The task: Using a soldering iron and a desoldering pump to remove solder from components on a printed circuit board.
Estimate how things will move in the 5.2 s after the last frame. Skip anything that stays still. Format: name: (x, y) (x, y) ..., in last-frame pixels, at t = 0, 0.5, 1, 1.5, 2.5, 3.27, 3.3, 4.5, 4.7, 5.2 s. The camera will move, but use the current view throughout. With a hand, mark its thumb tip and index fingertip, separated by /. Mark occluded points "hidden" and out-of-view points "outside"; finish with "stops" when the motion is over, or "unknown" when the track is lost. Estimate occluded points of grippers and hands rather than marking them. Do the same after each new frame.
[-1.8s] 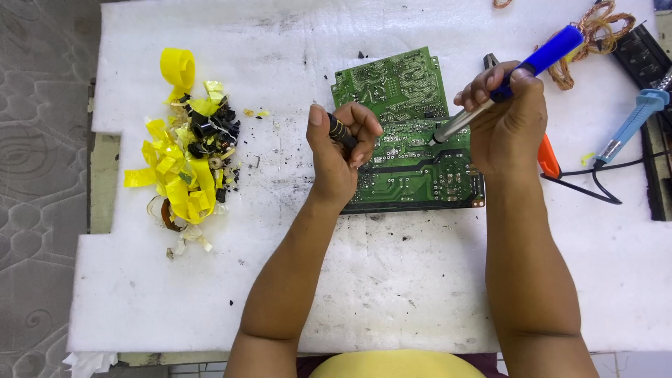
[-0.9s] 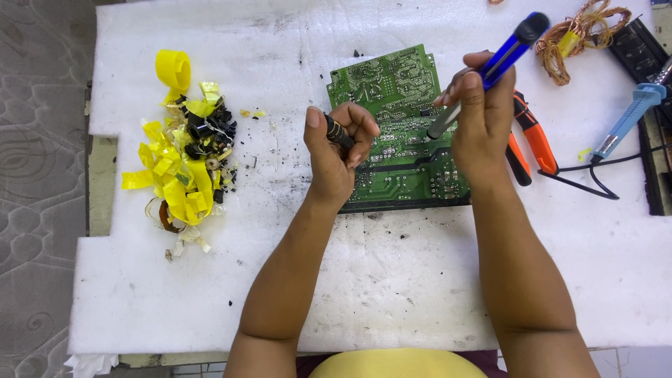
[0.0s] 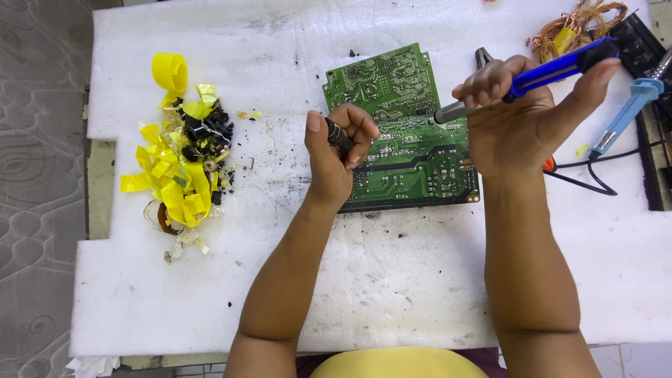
blue and silver desoldering pump: (514, 89) (468, 91) (458, 91) (460, 81) (487, 86) (464, 91) (465, 91) (419, 101) (431, 93) (554, 70)
black screwdriver with yellow rings: (336, 134) (338, 135) (326, 130) (287, 119) (300, 124) (306, 126) stops
left hand: (314, 117)/(374, 136) (316, 117)/(375, 138) (300, 112)/(360, 130) (252, 105)/(321, 115) (267, 110)/(334, 119) (277, 111)/(340, 120) stops
right hand: (610, 81)/(502, 92) (469, 76)/(457, 94) (465, 78)/(440, 90) (458, 74)/(449, 65) (496, 66)/(482, 81) (473, 74)/(458, 88) (473, 74)/(458, 88) (402, 112)/(395, 96) (417, 97)/(411, 85) (647, 66)/(560, 61)

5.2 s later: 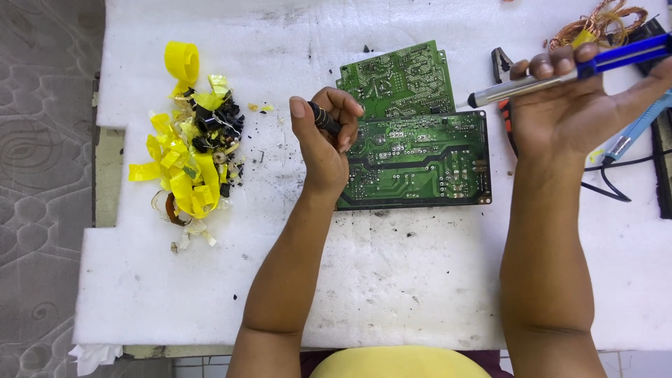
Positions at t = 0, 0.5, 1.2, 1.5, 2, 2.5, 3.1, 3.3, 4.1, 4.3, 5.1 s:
blue and silver desoldering pump: (578, 71) (574, 78) (487, 91) (466, 101) (451, 103) (469, 87) (571, 77) (553, 79) (481, 93) (477, 93) (432, 113)
black screwdriver with yellow rings: (324, 119) (327, 120) (332, 121) (333, 121) (336, 123) (341, 126) (342, 126) (343, 127) (345, 127) (344, 127) (350, 129)
left hand: (296, 103)/(359, 114) (300, 104)/(362, 115) (309, 106)/(366, 118) (311, 108)/(366, 117) (310, 104)/(369, 113) (322, 113)/(374, 121) (322, 115)/(373, 123) (322, 115)/(373, 122) (325, 114)/(376, 121) (326, 114)/(377, 121) (331, 109)/(381, 118)
right hand: outside/(584, 62) outside/(578, 74) (498, 71)/(480, 88) (475, 86)/(455, 100) (453, 103)/(432, 94) (462, 78)/(454, 71) outside/(580, 70) (651, 59)/(563, 73) (496, 75)/(475, 85) (491, 76)/(471, 87) (410, 115)/(414, 92)

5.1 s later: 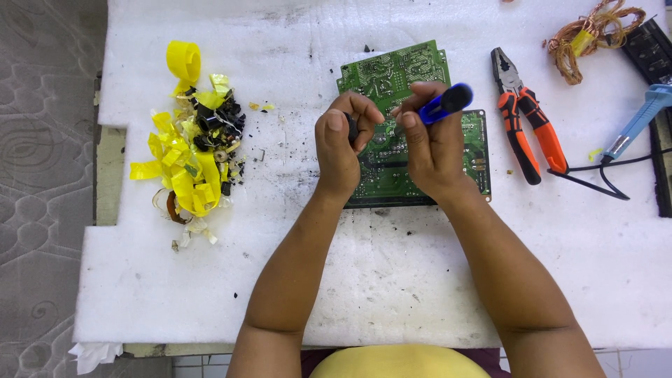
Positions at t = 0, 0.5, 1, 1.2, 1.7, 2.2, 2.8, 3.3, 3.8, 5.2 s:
blue and silver desoldering pump: (432, 111) (521, 71) (513, 72) (518, 88) (487, 91) (457, 103) (439, 107) (518, 75) (534, 79) (471, 86)
black screwdriver with yellow rings: (351, 127) (347, 126) (349, 126) (351, 127) (351, 126) (355, 127) (358, 129) (354, 126) (328, 121) (353, 128)
left hand: (332, 107)/(381, 116) (331, 113)/(378, 121) (334, 114)/(379, 121) (335, 114)/(380, 122) (335, 114)/(380, 121) (336, 107)/(382, 116) (340, 109)/(385, 118) (338, 114)/(381, 123) (296, 109)/(363, 121) (324, 111)/(388, 131)
right hand: (410, 113)/(414, 90) (557, 46)/(527, 40) (571, 55)/(507, 59) (629, 85)/(510, 91) (498, 73)/(484, 88) (474, 88)/(453, 95) (422, 107)/(423, 86) (589, 59)/(522, 61) (626, 51)/(532, 76) (466, 93)/(449, 80)

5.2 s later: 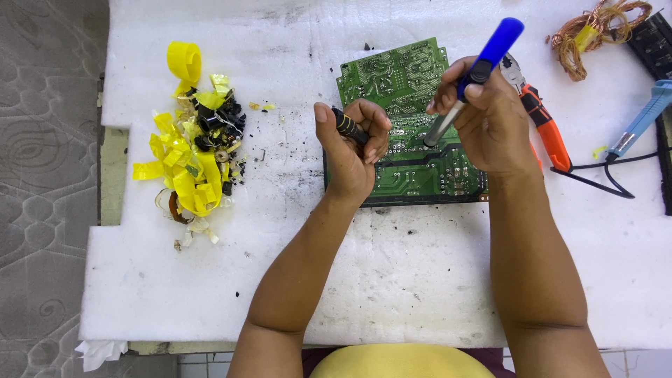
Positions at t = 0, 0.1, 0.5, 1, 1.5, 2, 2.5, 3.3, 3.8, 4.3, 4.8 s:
blue and silver desoldering pump: (470, 84) (461, 84) (461, 78) (510, 81) (506, 79) (487, 85) (465, 87) (469, 67) (541, 73) (529, 79) (503, 87)
black screwdriver with yellow rings: (351, 127) (352, 128) (353, 129) (307, 114) (333, 121) (335, 121) (335, 121) (338, 121) stops
left hand: (321, 110)/(386, 130) (320, 112)/(387, 130) (324, 115)/(390, 132) (271, 101)/(342, 114) (303, 106)/(368, 118) (308, 107)/(371, 120) (308, 107)/(370, 120) (312, 107)/(372, 120) stops
right hand: (465, 91)/(449, 78) (447, 97)/(436, 76) (447, 86)/(438, 66) (607, 57)/(501, 83) (544, 43)/(504, 71) (489, 63)/(476, 74) (452, 92)/(445, 71) (469, 62)/(454, 54) (635, 46)/(524, 82) (635, 50)/(515, 87) (539, 64)/(491, 93)

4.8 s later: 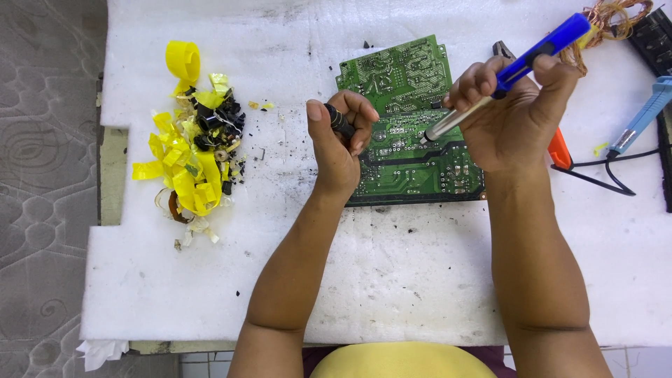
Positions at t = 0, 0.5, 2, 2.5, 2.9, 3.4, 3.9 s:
blue and silver desoldering pump: (502, 84) (454, 97) (488, 79) (496, 89) (483, 98) (443, 107) (436, 107)
black screwdriver with yellow rings: (340, 121) (340, 120) (318, 115) (315, 113) (316, 114) (324, 116) (332, 117)
left hand: (313, 107)/(374, 120) (311, 100)/(376, 114) (287, 102)/(355, 114) (282, 101)/(351, 111) (283, 100)/(351, 112) (287, 101)/(359, 109) (298, 98)/(367, 109)
right hand: (538, 61)/(489, 91) (464, 88)/(441, 101) (572, 72)/(470, 81) (561, 79)/(480, 97) (553, 74)/(471, 109) (448, 93)/(428, 111) (444, 93)/(422, 110)

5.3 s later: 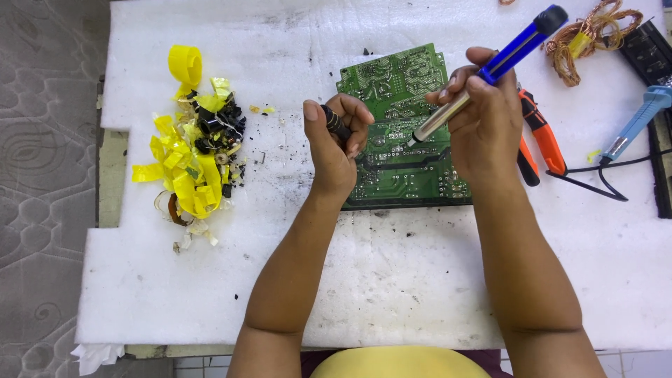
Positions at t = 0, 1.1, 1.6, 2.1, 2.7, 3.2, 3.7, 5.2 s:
blue and silver desoldering pump: (482, 80) (434, 123) (427, 125) (434, 121) (434, 116) (436, 116) (434, 120) (435, 111)
black screwdriver with yellow rings: (336, 123) (334, 123) (334, 123) (333, 123) (295, 110) (301, 112) (318, 117) (322, 118)
left hand: (311, 107)/(370, 123) (305, 104)/(371, 117) (303, 104)/(370, 117) (301, 104)/(369, 117) (255, 93)/(330, 103) (265, 91)/(337, 103) (286, 92)/(356, 110) (290, 94)/(362, 113)
right hand: (472, 84)/(470, 56) (413, 129)/(420, 119) (404, 128)/(412, 122) (414, 115)/(422, 115) (416, 107)/(423, 110) (415, 108)/(422, 111) (415, 113)/(421, 114) (417, 102)/(422, 104)

